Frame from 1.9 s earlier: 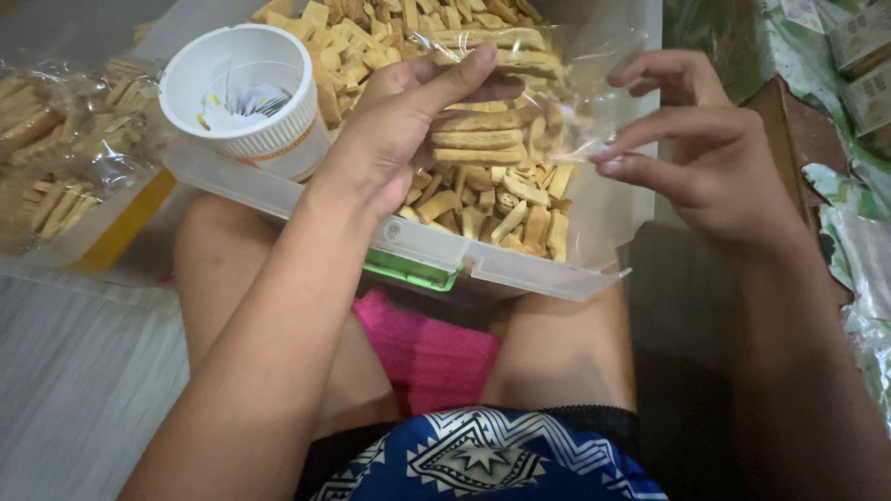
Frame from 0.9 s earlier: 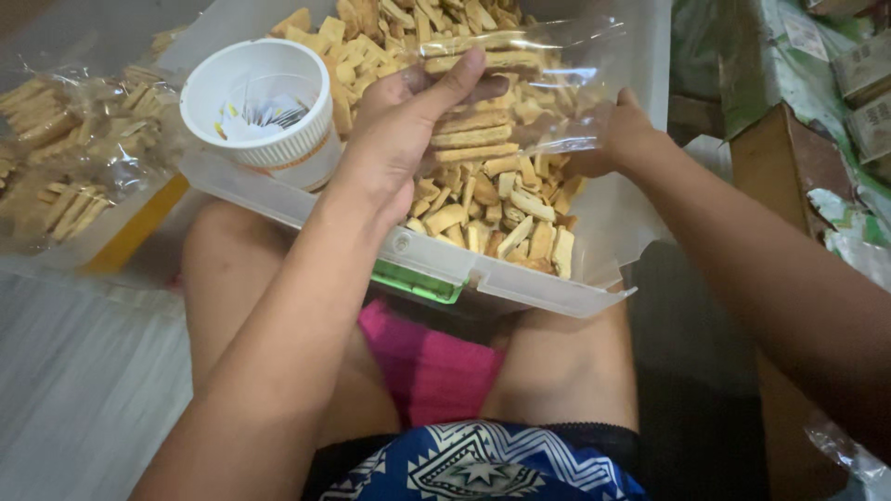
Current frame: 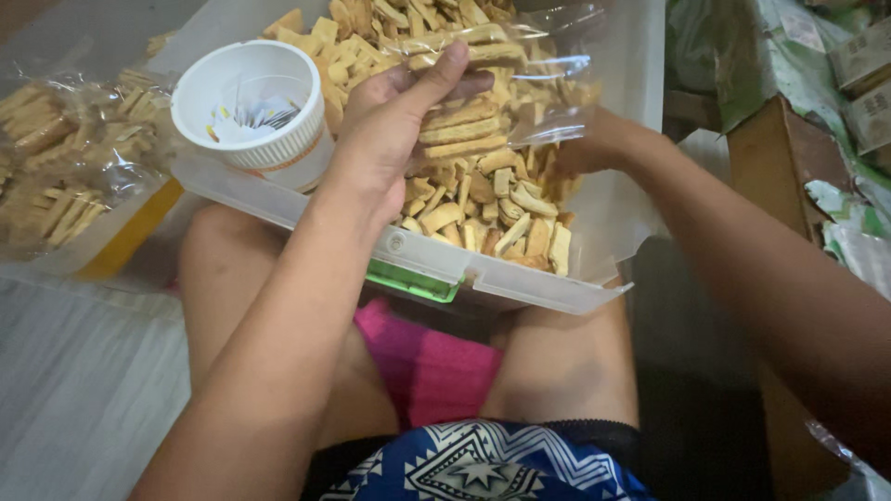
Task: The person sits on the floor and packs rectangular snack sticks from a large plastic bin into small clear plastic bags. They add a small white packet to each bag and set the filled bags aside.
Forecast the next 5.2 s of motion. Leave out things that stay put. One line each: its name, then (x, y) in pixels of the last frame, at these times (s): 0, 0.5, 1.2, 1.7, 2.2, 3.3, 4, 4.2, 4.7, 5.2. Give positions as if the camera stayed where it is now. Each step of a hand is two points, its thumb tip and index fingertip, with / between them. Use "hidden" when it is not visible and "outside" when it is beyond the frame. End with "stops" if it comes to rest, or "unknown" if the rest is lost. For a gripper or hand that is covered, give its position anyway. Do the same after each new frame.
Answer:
clear bag of snack sticks: (487, 86) (484, 89) (477, 85) (473, 86) (487, 92) (498, 112) (504, 118) (498, 106) (481, 87) (482, 92)
rectangular snack stick: hidden hidden hidden hidden (646, 77) (564, 105) (493, 123) (488, 109) hidden hidden
left hand: (455, 48)/(470, 64) (452, 47)/(466, 61) (454, 40)/(465, 59) (448, 51)/(460, 62) (454, 46)/(473, 59) (478, 66)/(495, 78) (498, 75)/(511, 83) (485, 71)/(494, 82) (453, 53)/(466, 66) (473, 53)/(483, 73)
right hand: (545, 173)/(532, 145) (601, 62)/(588, 51) (532, 157)/(534, 146) (530, 144)/(533, 130) (672, 93)/(687, 62) (598, 129)/(617, 99) (537, 145)/(550, 119) (588, 132)/(586, 112) (557, 155)/(566, 128) (534, 161)/(562, 146)

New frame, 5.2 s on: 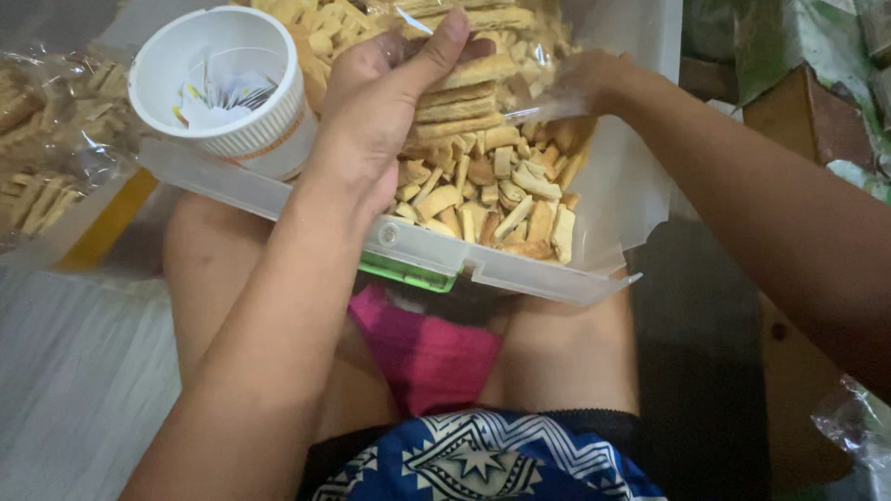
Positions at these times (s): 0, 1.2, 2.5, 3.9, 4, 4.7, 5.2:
clear bag of snack sticks: (473, 67) (472, 65) (478, 77) (499, 101) stops
rectangular snack stick: hidden (522, 219) (583, 88) (515, 91) (516, 90) (500, 83) hidden
left hand: (461, 22)/(474, 44) (438, 13)/(467, 32) (438, 30)/(469, 47) (493, 58)/(505, 81) (492, 59)/(506, 82) (489, 47)/(505, 59) (498, 55)/(511, 48)
right hand: (533, 137)/(563, 120) (521, 232)/(522, 222) (601, 108)/(620, 69) (561, 114)/(580, 107) (561, 114)/(579, 107) (562, 136)/(566, 98) (567, 104)/(579, 74)

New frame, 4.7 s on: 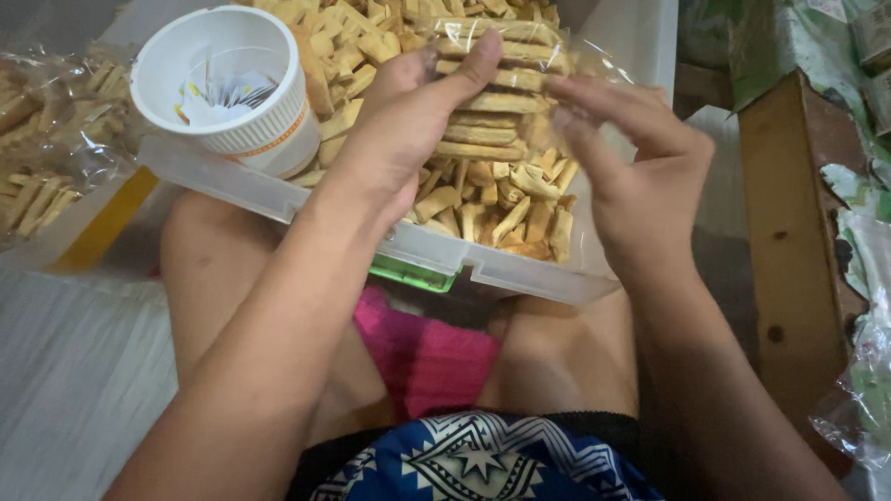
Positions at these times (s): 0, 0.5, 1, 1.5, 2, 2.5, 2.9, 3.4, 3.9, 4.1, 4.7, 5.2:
clear bag of snack sticks: (501, 90) (504, 93) (499, 90) (498, 92) (498, 92) (466, 71) (452, 74) (460, 75) (454, 71) (456, 70) (467, 80) (479, 92)
rectangular snack stick: hidden hidden hidden hidden hidden hidden hidden hidden hidden (556, 104) (612, 32) (590, 51)
left hand: (492, 42)/(506, 57) (500, 50)/(512, 45) (494, 50)/(506, 46) (504, 56)/(508, 61) (491, 52)/(503, 59) (438, 24)/(454, 28) (417, 24)/(431, 34) (427, 31)/(439, 33) (421, 29)/(436, 36) (415, 24)/(423, 34) (438, 33)/(455, 48) (457, 40)/(475, 48)
right hand: (560, 128)/(564, 92) (565, 99)/(576, 72) (561, 104)/(567, 84) (533, 115)/(546, 97) (547, 98)/(552, 85) (601, 62)/(603, 32) (511, 167)/(506, 129) (514, 169)/(489, 144) (532, 118)/(527, 77) (564, 114)/(553, 91) (614, 49)/(648, 10) (606, 68)/(627, 27)

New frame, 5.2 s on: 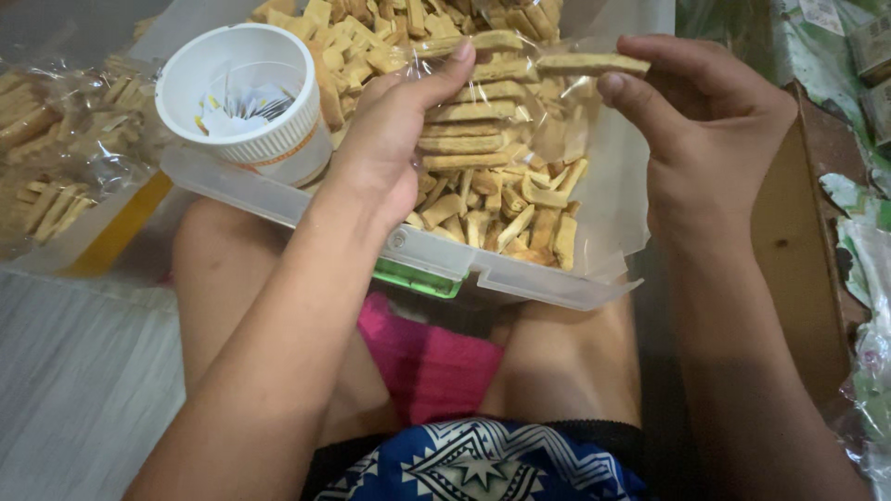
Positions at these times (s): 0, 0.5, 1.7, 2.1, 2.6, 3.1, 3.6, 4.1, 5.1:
clear bag of snack sticks: (484, 103) (491, 113) (484, 134) (486, 134) (498, 147) (497, 137) (492, 129) (475, 119) (464, 165)
rectangular snack stick: (593, 64) (582, 70) (507, 107) (502, 108) hidden hidden hidden hidden hidden
left hand: (463, 53)/(481, 60) (486, 63)/(506, 81) (428, 3)/(437, 108) (447, 18)/(450, 111) (477, 12)/(480, 116) (461, 18)/(451, 115) (457, 8)/(442, 113) (498, 105)/(472, 73) (485, 98)/(444, 62)
right hand: (608, 81)/(629, 42) (605, 95)/(623, 60) (544, 128)/(555, 107) (542, 139)/(545, 117) (543, 155)/(547, 139) (548, 140)/(544, 123) (532, 150)/(530, 145) unknown

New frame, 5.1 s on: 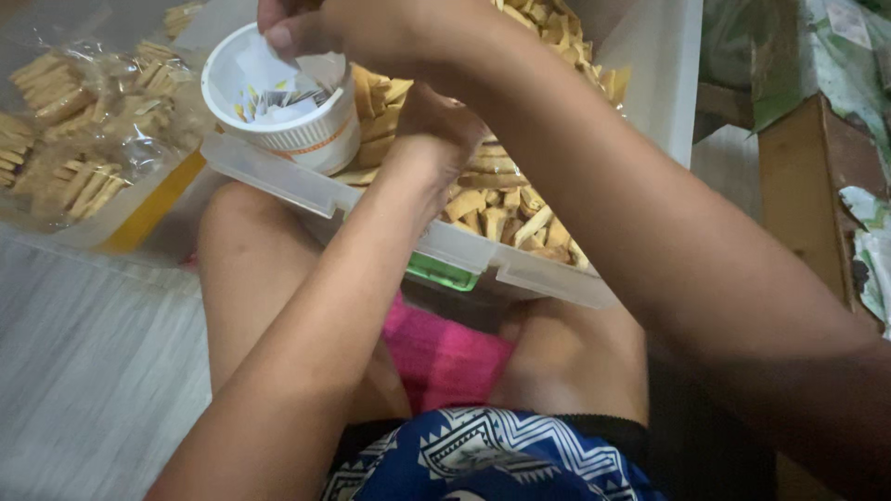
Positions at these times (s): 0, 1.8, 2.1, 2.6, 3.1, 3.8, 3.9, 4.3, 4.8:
clear bag of snack sticks: (490, 159) (501, 113) (502, 106) (505, 106) (510, 108) (527, 136) (528, 140) (528, 147) (529, 150)
small white packet: (320, 67) hidden (501, 212) (542, 170) (585, 126) (590, 118) (593, 121) (586, 138) (598, 139)
left hand: (516, 92)/(476, 55) (517, 79)/(510, 74) (507, 66)/(498, 50) (516, 72)/(506, 60) (517, 71)/(509, 60) (549, 110)/(542, 92) (550, 110)/(544, 92) (554, 120)/(546, 97) (559, 134)/(544, 102)

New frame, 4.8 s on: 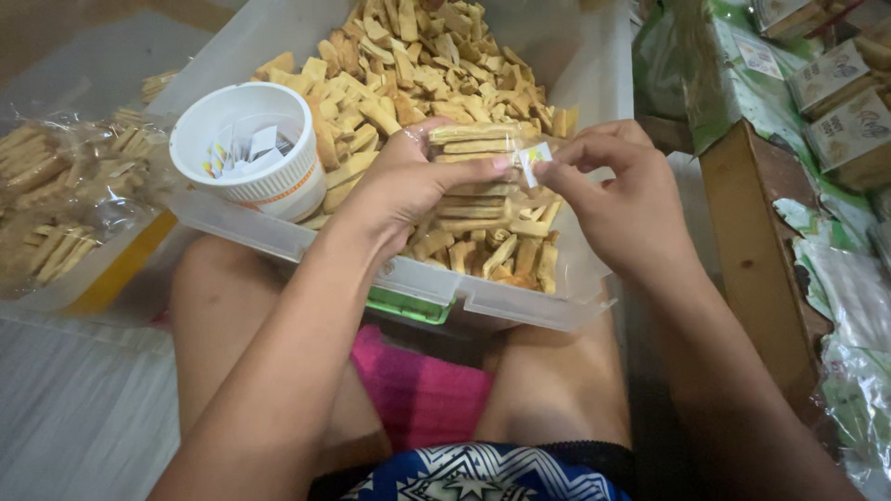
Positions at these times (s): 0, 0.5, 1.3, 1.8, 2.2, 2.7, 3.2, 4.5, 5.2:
clear bag of snack sticks: (480, 178) (469, 168) (473, 168) (472, 155) (463, 145) (537, 94) (497, 114) hidden hidden
small white packet: (535, 164) (513, 160) (511, 162) (498, 146) (513, 117) (534, 74) hidden hidden hidden
left hand: (503, 162)/(489, 136) (502, 165)/(460, 121) (498, 163)/(472, 117) (481, 137)/(466, 105) (467, 124)/(455, 98) (445, 117)/(426, 86) (487, 113)/(488, 107) (419, 110)/(391, 74) (485, 124)/(489, 142)
right hand: (542, 173)/(549, 172) (521, 178)/(531, 162) (535, 175)/(539, 157) (525, 174)/(519, 146) (515, 157)/(502, 129) (586, 72)/(575, 69) (637, 107)/(623, 66) (812, 238)/(819, 229) (539, 132)/(529, 139)

